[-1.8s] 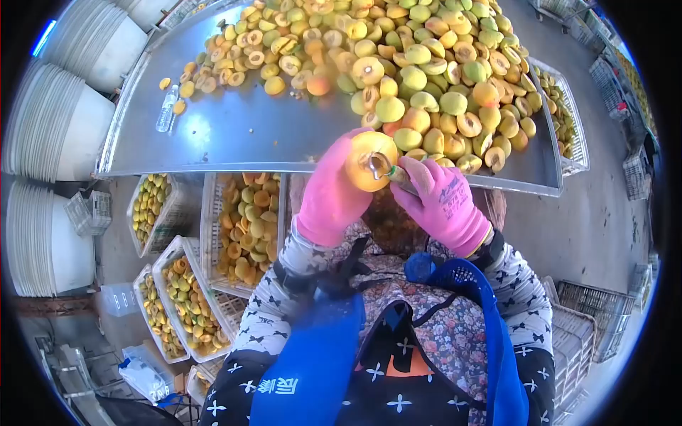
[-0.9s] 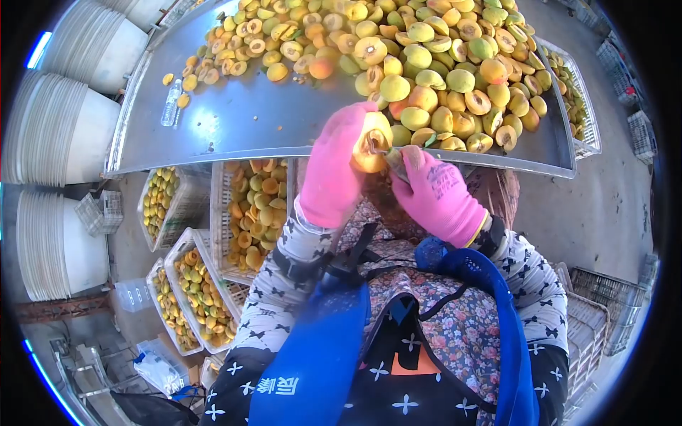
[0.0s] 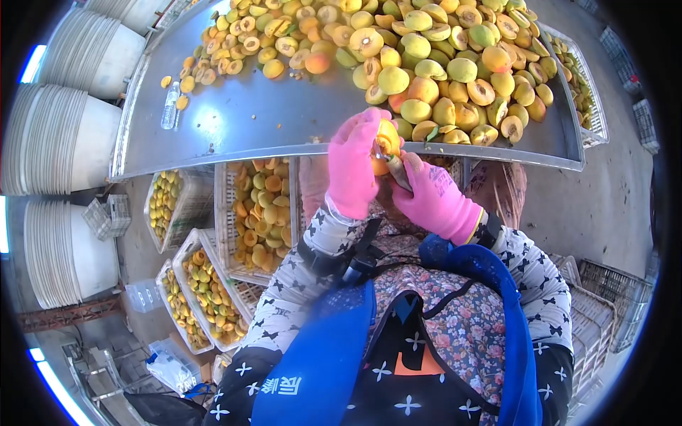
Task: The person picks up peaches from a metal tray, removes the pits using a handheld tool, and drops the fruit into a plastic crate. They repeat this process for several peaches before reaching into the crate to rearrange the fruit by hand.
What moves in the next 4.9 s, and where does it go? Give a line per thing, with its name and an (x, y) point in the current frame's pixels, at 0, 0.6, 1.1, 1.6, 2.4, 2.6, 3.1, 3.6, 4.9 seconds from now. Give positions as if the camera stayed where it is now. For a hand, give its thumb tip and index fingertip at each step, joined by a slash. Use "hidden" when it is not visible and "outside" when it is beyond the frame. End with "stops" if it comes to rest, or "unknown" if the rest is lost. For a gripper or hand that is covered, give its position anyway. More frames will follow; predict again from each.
metal pitting tool: (395, 167) (395, 196) (395, 154) (374, 164) (372, 166) (376, 173) (424, 223) (458, 194) (410, 154)
yellow peach half: (385, 146) (371, 139) (370, 131) (363, 129) (363, 133) (372, 145) (364, 160) hidden hidden
left hand: (368, 116)/(384, 117) (348, 108)/(376, 109) (371, 124)/(368, 104) (345, 111)/(350, 102) (340, 117)/(353, 104) (353, 115)/(378, 119) (361, 139)/(373, 135) (420, 104)/(400, 103) (369, 116)/(379, 103)
right hand: (392, 187)/(396, 156) (410, 215)/(412, 200) (398, 171)/(410, 157) (378, 177)/(385, 165) (366, 187)/(373, 180) (370, 203)/(374, 202) (424, 238)/(431, 226) (457, 202)/(465, 192) (408, 174)/(417, 146)

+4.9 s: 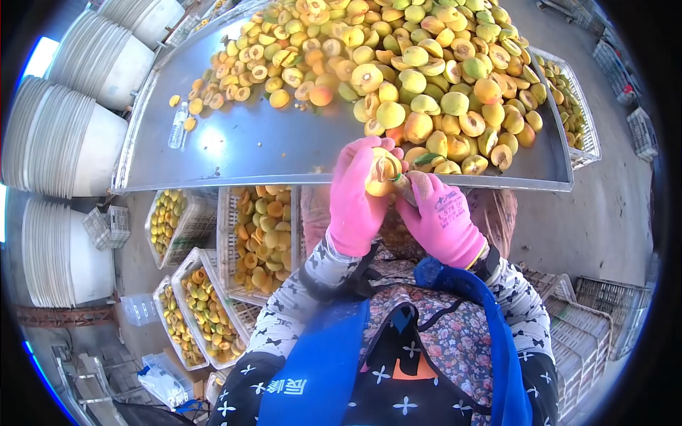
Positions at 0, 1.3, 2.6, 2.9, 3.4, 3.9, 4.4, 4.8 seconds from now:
metal pitting tool: (403, 185) (400, 205) (422, 228) (442, 206) (421, 181) (418, 188) (398, 197) (396, 194)
yellow peach half: (382, 173) (393, 180) hidden hidden hidden hidden hidden hidden
yellow peach half: hidden hidden hidden (374, 121) (390, 159) (403, 177) (393, 177) (395, 167)
left hand: (366, 152)/(375, 140) (381, 146)/(403, 168) (376, 129)/(372, 100) (375, 131)/(374, 100) (375, 141)/(389, 127) (397, 154)/(399, 144) (397, 164)/(394, 154) (387, 141)/(394, 142)
right hand: (401, 203)/(409, 178) (396, 229)/(399, 227) (425, 242)/(433, 231) (440, 221)/(447, 217) (418, 201)/(427, 176) (416, 201)/(424, 185) (398, 210)/(406, 202) (388, 212)/(396, 205)

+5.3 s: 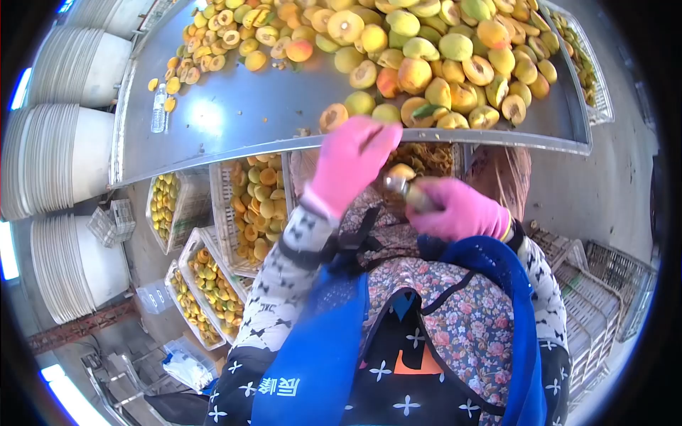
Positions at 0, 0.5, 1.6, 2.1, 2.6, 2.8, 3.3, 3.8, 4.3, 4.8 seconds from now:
metal pitting tool: (410, 194) (428, 179) (398, 144) (398, 152) (392, 176) (400, 189) (432, 190) (437, 192) (384, 148) (386, 168)
orange-yellow peach half: (334, 117) (336, 115) (370, 132) (377, 140) (384, 144) (389, 151) (279, 215) hidden hidden hidden
yellow peach half: hidden hidden hidden hidden hidden hidden (280, 96) (252, 117) (330, 135) (358, 145)
left hand: (393, 136)/(389, 136) (343, 119)/(325, 103) (350, 106)/(364, 88) (371, 116)/(368, 104) (360, 101)/(390, 116) (381, 106)/(405, 134) (277, 134)/(277, 127) (262, 106)/(256, 93) (293, 115)/(324, 87) (354, 120)/(355, 99)
right hand: (414, 224)/(417, 217) (434, 198)/(443, 182) (407, 165)/(412, 135) (400, 174)/(410, 158) (380, 205)/(389, 193) (394, 226)/(391, 219) (435, 211)/(444, 198) (436, 209)/(440, 192) (382, 169)/(387, 141) (378, 195)/(389, 176)

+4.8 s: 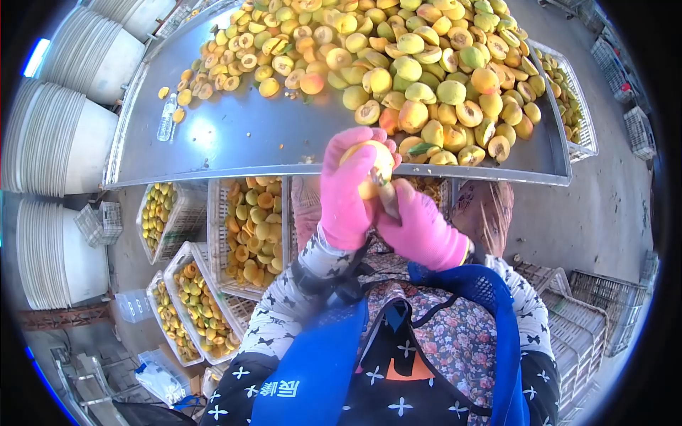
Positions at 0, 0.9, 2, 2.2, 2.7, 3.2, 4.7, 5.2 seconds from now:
metal pitting tool: (386, 194) (399, 214) (430, 214) (426, 218) (420, 208) (422, 197) (400, 197) (387, 204)
yellow peach half: (370, 168) (396, 181) hidden hidden hidden hidden hidden hidden
left hand: (367, 149)/(369, 131) (396, 157)/(404, 166) (269, 226)/(251, 211) (231, 189)/(215, 195) (259, 161)/(247, 161) (322, 213)/(326, 208) (250, 251)/(236, 240) (270, 279)/(266, 276)
right hand: (377, 217)/(388, 200) (399, 246)/(401, 244) (425, 227)/(431, 215) (418, 230)/(426, 215) (415, 220)/(423, 208) (415, 208)/(420, 197) (400, 212)/(397, 196) (385, 220)/(389, 203)

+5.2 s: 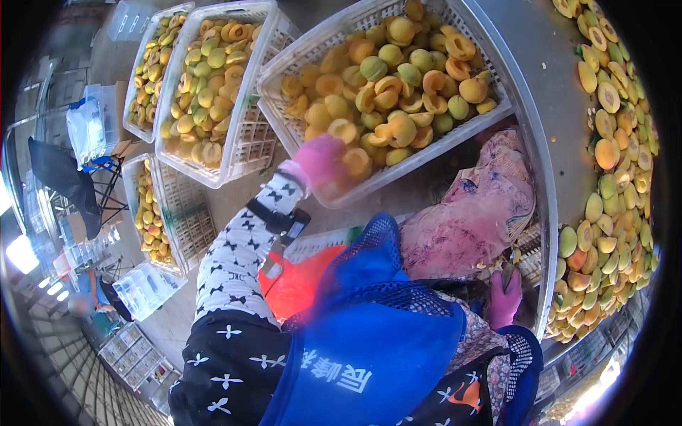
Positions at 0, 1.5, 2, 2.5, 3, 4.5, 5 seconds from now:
metal pitting tool: (507, 273) (514, 267) (520, 269) (525, 270) (529, 344) (557, 347) (543, 346)
greenish peach half: (567, 241) (567, 241) (567, 241) (567, 241) (567, 244) (545, 325) (551, 324)
left hand: (344, 169)/(341, 155) (428, 40)/(416, 18) (444, 29)/(426, 3) (402, 93)/(409, 63) (566, 263)/(585, 244) (565, 345)/(561, 338) (576, 345)/(572, 333)
right hand: (494, 279)/(506, 269) (502, 266)/(513, 258) (503, 259)/(510, 251) (515, 272)/(531, 266) (519, 341)/(540, 344) (547, 352)/(552, 345) (535, 349)/(543, 350)

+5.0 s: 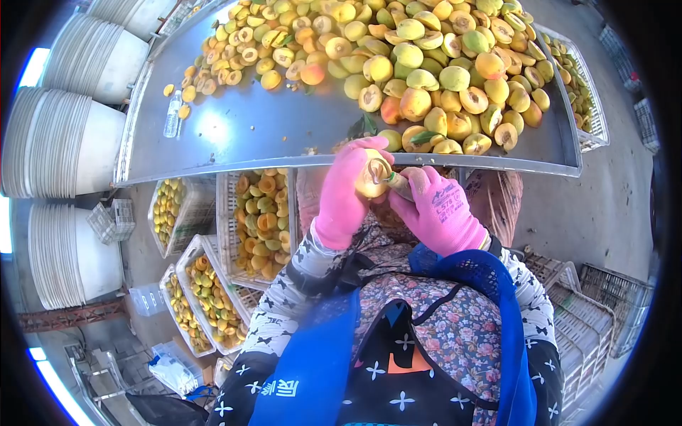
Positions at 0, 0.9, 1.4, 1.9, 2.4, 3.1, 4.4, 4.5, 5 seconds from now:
metal pitting tool: (397, 183) (384, 196) (393, 203) (401, 221) (445, 187) (426, 153) (392, 193) (392, 196) (403, 203)
greenish peach half: (372, 174) (374, 171) (384, 176) (392, 193) hidden hidden hidden hidden hidden
yellow peach half: (370, 98) (370, 98) (370, 98) (370, 98) (370, 98) (366, 108) (386, 167) (386, 164) (395, 173)
left hand: (356, 148)/(380, 142) (351, 138)/(374, 147) (377, 139)/(391, 157) (398, 152)/(410, 180) (315, 128)/(304, 116) (366, 104)/(361, 92) (375, 130)/(395, 150) (371, 133)/(391, 147) (391, 139)/(404, 159)
right hand: (393, 197)/(408, 183) (377, 213)/(388, 204) (383, 229)/(387, 224) (398, 250)/(400, 249) (442, 197)/(452, 186) (420, 173)/(425, 150) (387, 208)/(395, 202) (386, 212)/(392, 206) (398, 229)/(399, 232)

